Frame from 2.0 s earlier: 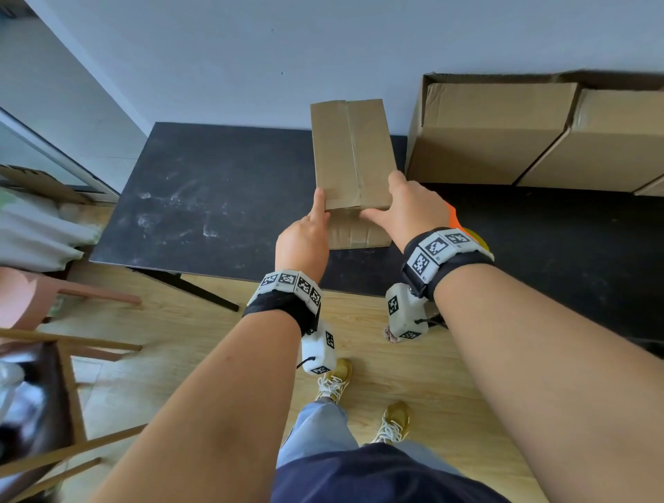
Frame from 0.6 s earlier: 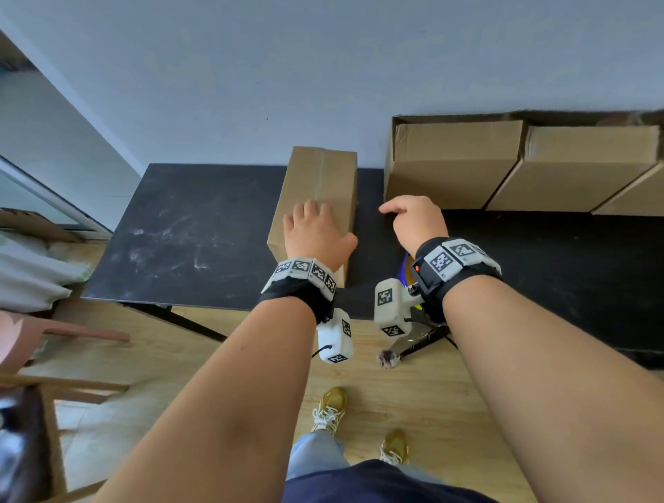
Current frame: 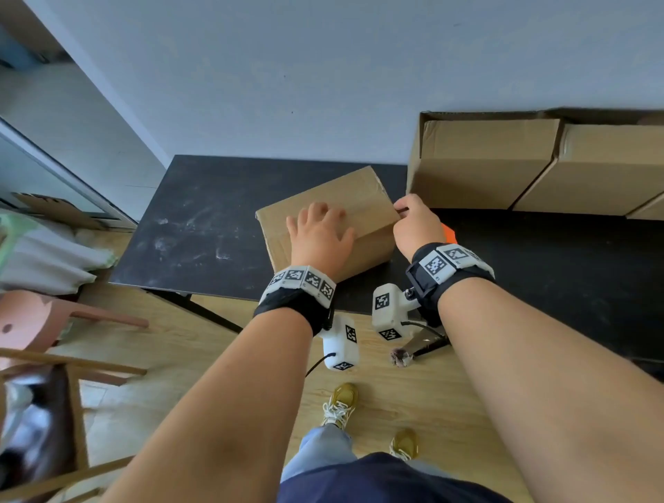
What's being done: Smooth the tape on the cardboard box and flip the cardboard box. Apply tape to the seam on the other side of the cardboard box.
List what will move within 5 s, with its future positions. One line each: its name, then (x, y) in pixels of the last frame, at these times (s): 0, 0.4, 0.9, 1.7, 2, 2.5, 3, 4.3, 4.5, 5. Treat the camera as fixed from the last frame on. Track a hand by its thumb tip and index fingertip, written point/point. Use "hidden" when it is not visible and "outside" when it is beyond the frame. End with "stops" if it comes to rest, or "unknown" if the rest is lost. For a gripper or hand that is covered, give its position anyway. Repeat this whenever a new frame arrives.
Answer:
cardboard box: (330, 220) (333, 233) (334, 228) (351, 271) (351, 271) (351, 271) (351, 271) (359, 231) (352, 235) (339, 228)
orange and purple tape dispenser: (448, 234) (454, 263) (455, 260) (457, 243) (452, 234) (420, 204) (413, 208) (419, 234) stops
left hand: (350, 227)/(343, 211) (371, 225)/(368, 202) (369, 229)/(366, 208) (376, 198)/(382, 191) (387, 164)/(396, 188) (367, 162)/(370, 187) (359, 179)/(361, 185) (364, 176)/(352, 186) (360, 177)/(348, 168) (366, 179)/(371, 179)
right hand: (410, 224)/(396, 206) (438, 263)/(447, 249) (419, 277)/(435, 284) (451, 216)/(458, 235) (441, 207)/(446, 232) (414, 179)/(422, 207) (404, 177)/(416, 203) (413, 199)/(433, 218) (414, 201)/(436, 219) (413, 205)/(434, 221)

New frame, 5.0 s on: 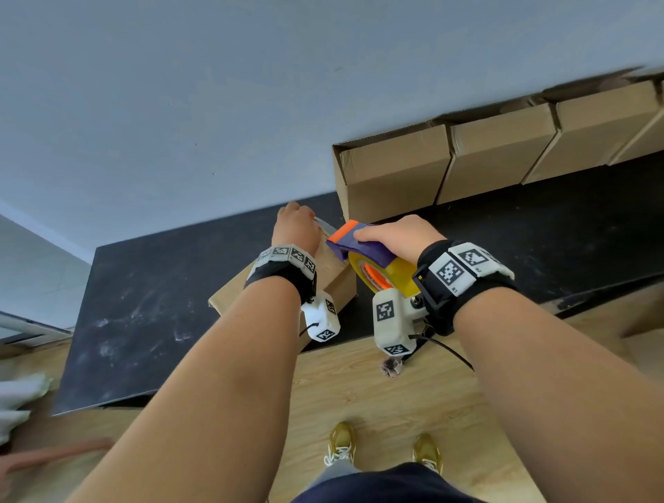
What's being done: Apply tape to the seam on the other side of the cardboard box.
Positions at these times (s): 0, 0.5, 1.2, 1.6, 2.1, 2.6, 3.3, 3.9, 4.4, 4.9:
cardboard box: (296, 275) (294, 287) (304, 289) (299, 291) (299, 291) (299, 292) (292, 278) (287, 281) (277, 286) (274, 281)
orange and purple tape dispenser: (370, 259) (383, 270) (409, 298) (405, 298) (404, 282) (412, 295) (403, 266) stops
left hand: (304, 218)/(309, 216) (314, 248)/(316, 230) (335, 242)/(311, 220) (342, 245)/(311, 222) (341, 245)/(310, 221) (341, 245)/(310, 221) (320, 240)/(310, 221) (302, 244)/(305, 235) (326, 257)/(305, 236) (323, 262)/(331, 238)
right hand: (355, 232)/(378, 239) (367, 242)/(388, 253) (392, 272)/(412, 279) (389, 269)/(401, 279) (387, 257)/(409, 261) (400, 268)/(421, 282) (377, 283)/(395, 276) (361, 254)/(363, 253) (342, 271)/(347, 254) (372, 230)/(354, 221)

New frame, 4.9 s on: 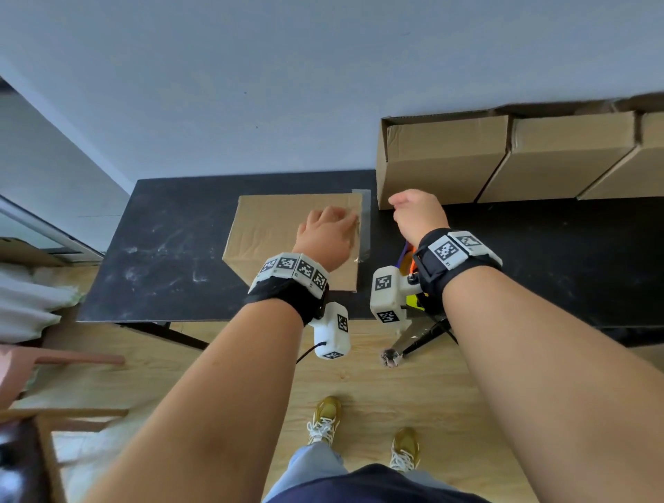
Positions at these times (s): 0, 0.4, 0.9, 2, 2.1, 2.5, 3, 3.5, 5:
cardboard box: (295, 236) (301, 228) (318, 210) (328, 206) (328, 205) (328, 206) (328, 206) (328, 206) (255, 185)
left hand: (346, 233)/(359, 212) (342, 245)/(327, 225) (308, 227)/(284, 219) (283, 238)/(296, 220) (283, 236)/(295, 220) (300, 236)/(295, 223) (298, 235)/(291, 234) (283, 247)/(293, 221) (218, 210)/(207, 198)
right hand: (402, 212)/(386, 199) (365, 204)/(363, 194) (375, 216)/(374, 220) (372, 233)/(359, 223) (372, 232)/(358, 221) (358, 233)/(361, 234) (333, 237)/(356, 226) (357, 237)/(360, 229) (315, 209)/(308, 183)

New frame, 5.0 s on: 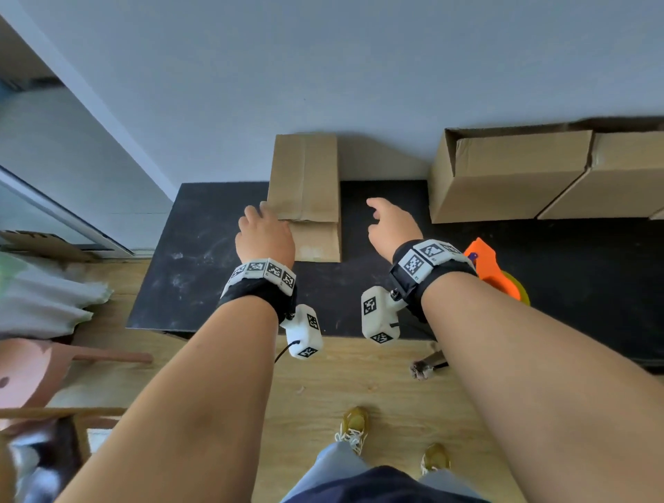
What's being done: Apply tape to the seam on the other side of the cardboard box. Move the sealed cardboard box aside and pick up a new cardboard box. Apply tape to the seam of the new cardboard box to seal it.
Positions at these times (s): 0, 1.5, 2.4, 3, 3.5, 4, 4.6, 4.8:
orange and purple tape dispenser: (495, 274) (525, 274) (531, 226) (548, 235) (543, 226) (534, 218) (503, 201) (504, 204)
cardboard box: (505, 174) (518, 174) (504, 168) (477, 190) (468, 237) (466, 247) (461, 244) (457, 243)
left hand: (279, 224)/(266, 210) (466, 218)/(472, 192) (481, 156)/(475, 145) (468, 197)/(452, 194) (489, 240)/(445, 234) (447, 238)/(442, 232) (447, 233)/(439, 189) (448, 234)/(437, 188)
right hand: (381, 226)/(372, 197) (532, 243)/(533, 273) (533, 203)/(543, 226) (557, 207)/(556, 230) (548, 205)/(548, 239) (532, 204)/(545, 228) (493, 205)/(516, 220) (495, 208)/(520, 221)

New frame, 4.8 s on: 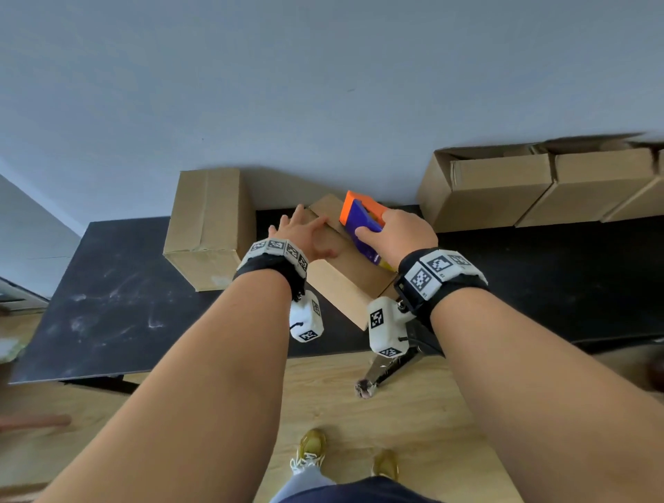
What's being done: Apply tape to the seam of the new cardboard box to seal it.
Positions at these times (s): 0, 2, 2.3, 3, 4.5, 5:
orange and purple tape dispenser: (364, 223) (343, 229) (349, 228) (345, 231) (353, 233) (387, 253)
cardboard box: (342, 259) (337, 280) (337, 280) (338, 273) (340, 272) (351, 269)
left hand: (335, 252)/(325, 213) (297, 215)/(298, 215) (292, 209)/(288, 210) (301, 220)/(294, 231) (289, 243)/(313, 217) (293, 244)/(311, 216)
right hand: (359, 227)/(380, 236) (334, 199)/(347, 214) (339, 197)/(356, 210) (335, 199)/(352, 213) (337, 210)/(355, 218) (372, 227)/(390, 237)

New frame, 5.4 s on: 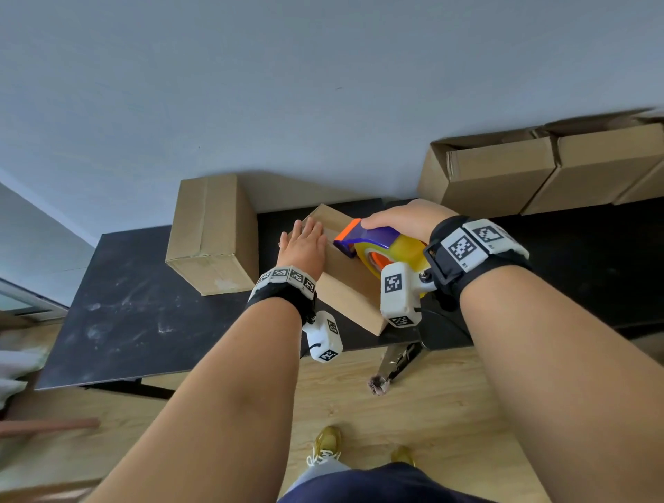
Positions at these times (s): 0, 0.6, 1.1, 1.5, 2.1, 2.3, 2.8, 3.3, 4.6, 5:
orange and purple tape dispenser: (378, 247) (433, 278) (439, 284) (433, 280) (442, 285) (458, 293) (455, 296) (453, 291) (472, 312) (452, 308)
cardboard box: (348, 270) (356, 268) (364, 272) (364, 271) (364, 268) (369, 269) (376, 272) (375, 273) (381, 275) (381, 275)
left hand: (319, 242)/(318, 222) (317, 234)/(317, 219) (328, 239)/(320, 220) (365, 236)/(367, 215) (373, 239)/(379, 223) (375, 239)/(378, 225) (372, 241)/(374, 219) (393, 291)/(389, 245) (395, 287)/(389, 247) (397, 289)/(394, 248)
right hand: (360, 220)/(380, 228) (417, 255)/(433, 264) (427, 267)/(444, 279) (426, 268)/(442, 277) (432, 271)/(446, 287) (449, 279)/(464, 294) (448, 282)/(459, 298) (445, 282)/(460, 293) (460, 306)/(482, 316) (442, 303)/(462, 306)

